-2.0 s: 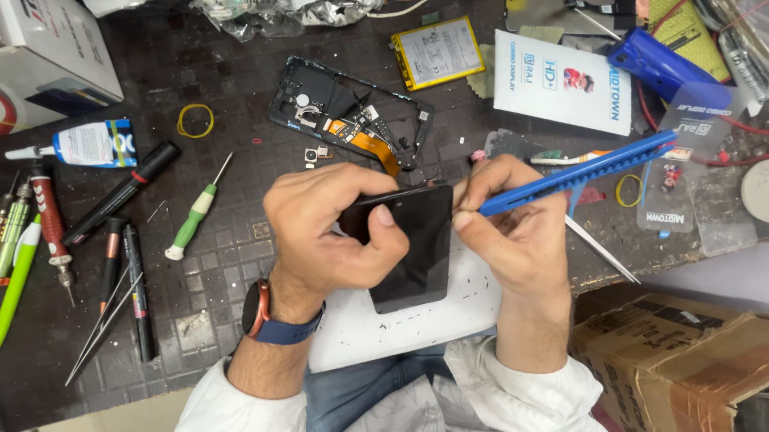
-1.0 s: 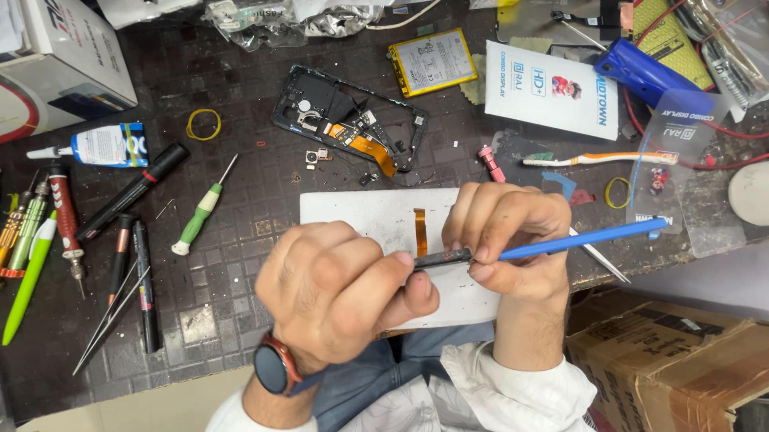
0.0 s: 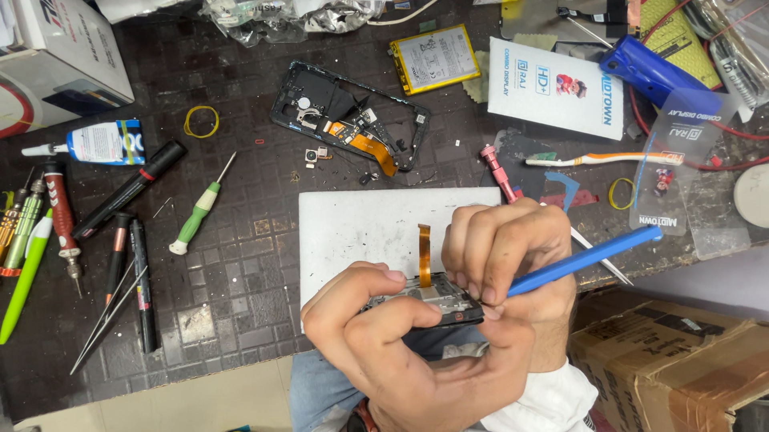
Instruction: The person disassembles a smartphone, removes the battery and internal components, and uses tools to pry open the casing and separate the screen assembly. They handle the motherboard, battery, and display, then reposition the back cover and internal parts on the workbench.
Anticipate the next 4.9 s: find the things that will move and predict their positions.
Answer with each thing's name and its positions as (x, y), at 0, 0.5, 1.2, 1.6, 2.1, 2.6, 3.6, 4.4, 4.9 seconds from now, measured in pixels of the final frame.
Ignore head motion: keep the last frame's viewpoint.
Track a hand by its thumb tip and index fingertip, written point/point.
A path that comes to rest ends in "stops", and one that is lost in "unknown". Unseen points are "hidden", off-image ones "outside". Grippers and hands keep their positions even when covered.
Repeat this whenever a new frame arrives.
black smartphone body frame: (430, 300) (432, 301) (445, 283) (459, 278) (470, 281) (472, 281) (477, 281) (445, 289) (439, 287)
blue utility knife: (579, 262) (578, 261) (569, 240) (659, 331) (631, 382) (621, 377) (635, 277) (632, 262) (589, 266)
left hand: (469, 303)/(421, 317) (475, 307)/(419, 319) (464, 277)/(415, 279) (472, 270)/(429, 272) (528, 289)/(443, 274) (536, 287)/(446, 275) (508, 273)/(453, 272) (505, 287)/(488, 304) (482, 310)/(486, 301)
right hand: (486, 313)/(495, 298) (487, 317)/(496, 301) (491, 284)/(503, 275) (555, 294)/(587, 275) (515, 330)/(530, 310) (508, 339)/(520, 310) (524, 299)/(527, 277) (512, 301)/(523, 283) (487, 296)/(498, 291)

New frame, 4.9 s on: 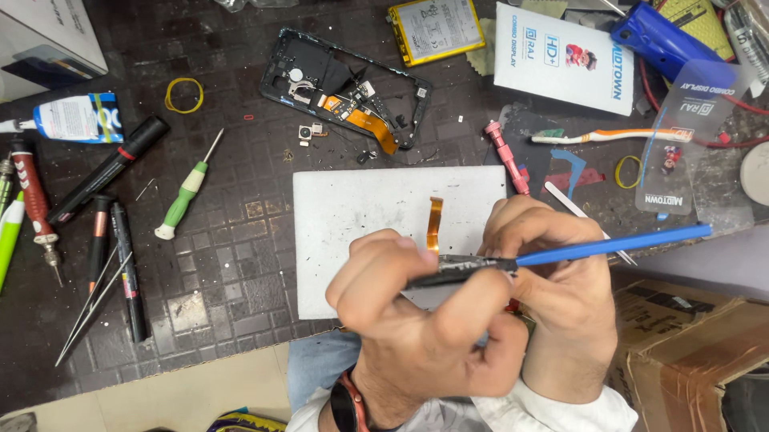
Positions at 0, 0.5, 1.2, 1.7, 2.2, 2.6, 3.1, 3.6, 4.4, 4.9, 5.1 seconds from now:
blue utility knife: (607, 246) (609, 261) (640, 270) (712, 297) hidden hidden hidden hidden hidden (713, 201) (691, 153)
left hand: (495, 293)/(503, 285) (511, 285)/(484, 293) (514, 276)/(500, 286) (514, 278)/(491, 291) (507, 288)/(494, 294) (517, 297)/(486, 295) (548, 287)/(487, 298) (528, 290)/(478, 308) (501, 281)/(466, 311) (488, 280)/(468, 308) (488, 285)/(464, 308)
right hand: (498, 279)/(508, 273) (495, 280)/(492, 264) (496, 281)/(492, 262) (526, 289)/(537, 275) (554, 298)/(561, 288) (566, 300)/(557, 290) (568, 316)/(563, 281) (562, 320)/(559, 286) (636, 335)/(624, 302) (634, 235)/(632, 243) (653, 199)/(710, 183)

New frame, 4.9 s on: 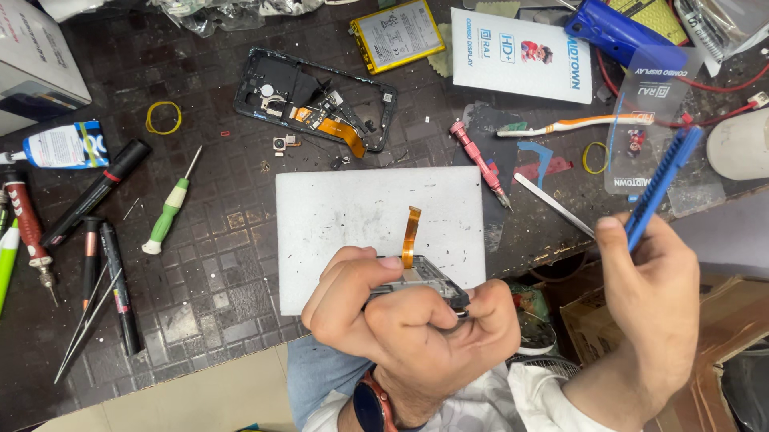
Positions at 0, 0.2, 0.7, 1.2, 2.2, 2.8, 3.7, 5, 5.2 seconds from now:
black smartphone body frame: (423, 278) (422, 279) (423, 279) (425, 278) (422, 268) (424, 267) (427, 271) (418, 264) (426, 260)
blue utility knife: (658, 186) (630, 141) (637, 147) stops
thin black plastic sheet: (505, 180) (505, 180) (505, 180) (509, 184) (520, 198) (691, 137) (597, 288) (650, 337) (689, 314)
pink precision screwdriver: (481, 164) (481, 164) (481, 164) (492, 157) (514, 104) stops
silver tweezers: (560, 209) (560, 209) (560, 209) (579, 196) (598, 186) stops
left hand: (452, 279)/(429, 308) (453, 283)/(426, 308) (455, 280)/(428, 305) (451, 278)/(428, 300) (453, 269)/(428, 296) (454, 272)/(428, 295) (461, 269)/(432, 295) (438, 273)/(378, 226) (441, 272)/(385, 229)
right hand: (607, 223)/(607, 230) (619, 187)/(672, 167) (497, 295)/(494, 247) (514, 268)/(522, 207) (537, 276)/(537, 244) (674, 117)/(702, 106) (614, 293)/(624, 292) (483, 271)/(490, 253) (479, 263)/(488, 251)

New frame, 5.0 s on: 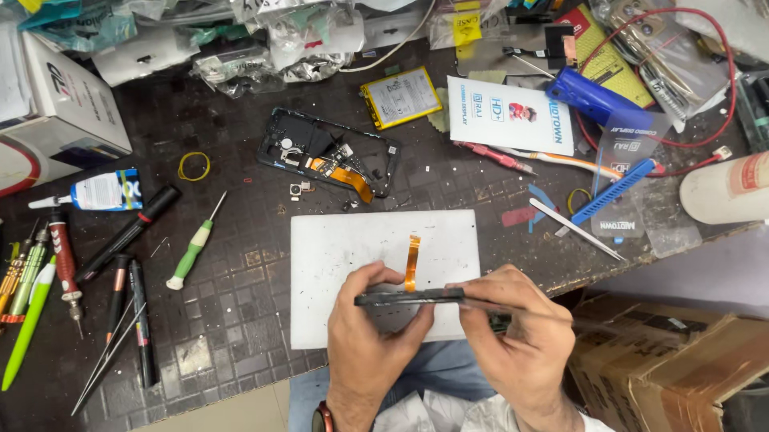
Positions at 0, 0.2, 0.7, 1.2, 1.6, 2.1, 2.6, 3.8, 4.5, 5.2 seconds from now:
black smartphone body frame: (410, 296) (418, 293) (420, 289) (423, 290) (430, 299) (433, 299) (417, 296) hidden hidden hidden
thin black plastic sheet: (523, 311) (565, 304) (549, 299) (545, 297) (536, 316) (534, 384) (436, 384) (294, 305) (292, 296) (300, 298)
left hand: (429, 305)/(375, 261) (432, 306)/(381, 265) (434, 301)/(382, 273) (433, 299)/(378, 273) (439, 304)/(383, 279) (437, 305)/(381, 280) (411, 291)/(382, 282) (421, 290)/(410, 282) (418, 297)/(399, 282) (419, 292)/(395, 267)
right hand: (467, 303)/(470, 286) (464, 296)/(470, 284) (455, 295)/(461, 288) (451, 297)/(456, 290) (457, 301)/(470, 298) (485, 324)/(498, 306) (418, 315)/(449, 304) (372, 286)/(356, 270) (361, 306)/(367, 292) (352, 300)/(349, 276)

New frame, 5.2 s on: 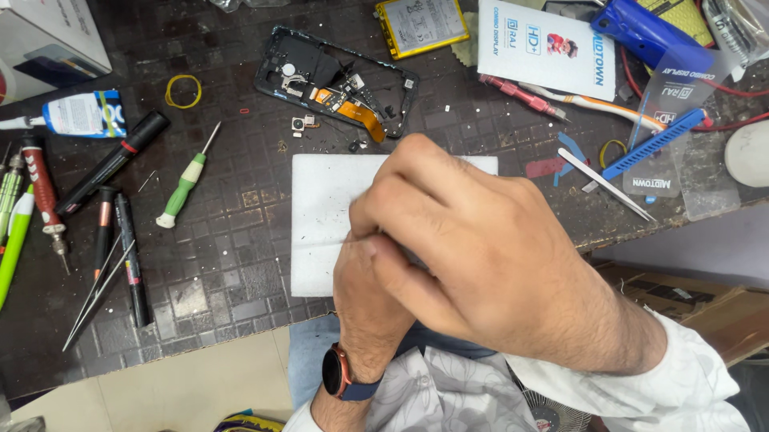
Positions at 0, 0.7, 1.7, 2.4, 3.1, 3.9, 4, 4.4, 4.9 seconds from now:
black smartphone body frame: hidden hidden hidden (441, 205) (413, 175) (415, 180) (417, 184) (409, 211) (429, 205)
phone display with yellow backing: hidden hidden hidden (441, 213) (414, 198) (413, 203) (415, 205) (407, 229) (423, 230)
thin black plastic sheet: (310, 245) (298, 248) (338, 270) (312, 258) (233, 269) (233, 278) (234, 283) (235, 286) (349, 233)
left hand: (435, 245)/(410, 216) (436, 244)/(403, 217) (382, 322)/(263, 362) (349, 247)/(363, 225) (332, 243)/(352, 223) (335, 243)/(356, 228) (333, 245)/(356, 228) (333, 251)/(358, 227) (324, 239)/(339, 223)
right hand: (373, 250)/(371, 221) (379, 258)/(368, 234) (381, 239)/(387, 224) (396, 226)/(477, 114) (389, 222)/(414, 164) (424, 224)/(492, 211) (428, 219)/(458, 196) (434, 222)/(450, 202) (433, 234)/(455, 210)

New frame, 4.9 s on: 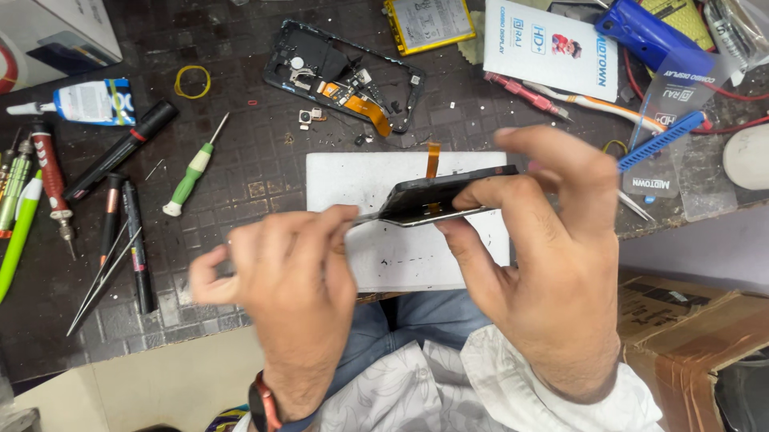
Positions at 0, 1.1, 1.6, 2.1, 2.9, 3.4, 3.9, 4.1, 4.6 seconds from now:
black smartphone body frame: (442, 192) (435, 182) (432, 178) (411, 162) (411, 143) (401, 135) (357, 132) (355, 130) (329, 127)
phone display with yellow backing: (435, 217) (434, 212) (427, 224) (441, 278) (450, 291) (443, 284) (444, 276) (446, 277) (451, 276)
thin black plastic sheet: (358, 220) (160, 87) stops
left hand: (332, 226)/(348, 210) (367, 176)/(477, 139) (373, 160)/(476, 142) (334, 123)/(460, 122) (328, 105)/(456, 104) (307, 90)/(447, 90) (241, 87)/(379, 78) (236, 89)/(376, 82) (201, 103)/(336, 79)
right hand: (445, 222)/(469, 197) (435, 217)/(458, 189) (436, 228)/(460, 201) (476, 325)/(476, 297) (486, 349)/(484, 340) (478, 339)/(478, 329) (466, 335)/(469, 333) stops

